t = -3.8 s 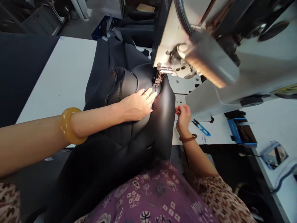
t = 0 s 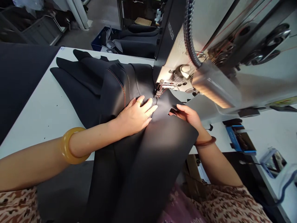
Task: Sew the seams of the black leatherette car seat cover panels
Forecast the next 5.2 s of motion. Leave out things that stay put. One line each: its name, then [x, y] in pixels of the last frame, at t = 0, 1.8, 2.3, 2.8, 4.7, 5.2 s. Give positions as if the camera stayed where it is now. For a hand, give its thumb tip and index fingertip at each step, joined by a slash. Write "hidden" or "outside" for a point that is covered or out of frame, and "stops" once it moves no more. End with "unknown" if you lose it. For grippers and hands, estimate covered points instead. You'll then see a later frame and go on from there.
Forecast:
black leatherette car seat cover: [132, 127] [135, 117] [134, 115] [133, 110] [137, 111] [148, 120]
left hand: [151, 117]/[155, 108] [153, 113]/[157, 106] [153, 111]/[158, 104] [150, 123]/[160, 116] [168, 146]/[161, 147] [174, 101]/[152, 121]

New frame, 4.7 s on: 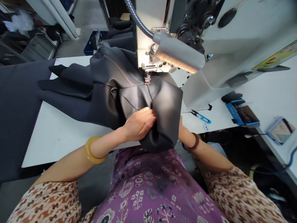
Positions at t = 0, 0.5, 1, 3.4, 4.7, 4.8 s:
black leatherette car seat cover: [124, 96] [126, 95] [125, 92] [120, 87] [119, 85] [116, 85]
left hand: [155, 120]/[153, 126] [138, 71]/[133, 98] unknown

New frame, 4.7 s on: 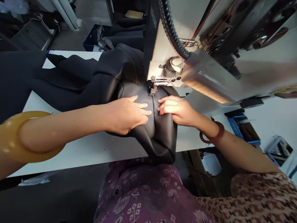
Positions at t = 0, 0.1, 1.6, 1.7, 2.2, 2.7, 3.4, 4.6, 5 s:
black leatherette car seat cover: [121, 94] [118, 94] [112, 109] [106, 115] [99, 114] [104, 113] [102, 115] [105, 104] [102, 105]
left hand: [129, 124]/[136, 126] [129, 124]/[135, 127] [134, 129]/[131, 114] [133, 132]/[130, 117] [146, 135]/[143, 128] [148, 127]/[143, 122] [156, 125]/[154, 120] [133, 121]/[148, 118] [137, 117]/[146, 114]
right hand: [170, 110]/[160, 116] [172, 114]/[161, 119] [151, 146]/[161, 134] [155, 140]/[164, 135] [164, 125]/[164, 127] [158, 123]/[160, 122] [167, 112]/[163, 119] [158, 135]/[159, 119] [158, 129]/[158, 116]

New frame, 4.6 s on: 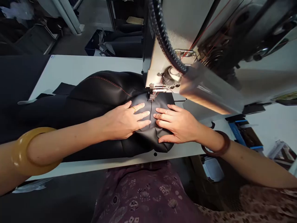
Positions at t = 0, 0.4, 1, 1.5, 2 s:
left hand: [132, 127]/[148, 124] [136, 123]/[145, 120] [140, 122]/[145, 120] unknown
right hand: [158, 143]/[159, 125] [157, 136]/[158, 122] [156, 137]/[152, 117] [153, 125]/[160, 125] [158, 121]/[164, 122]

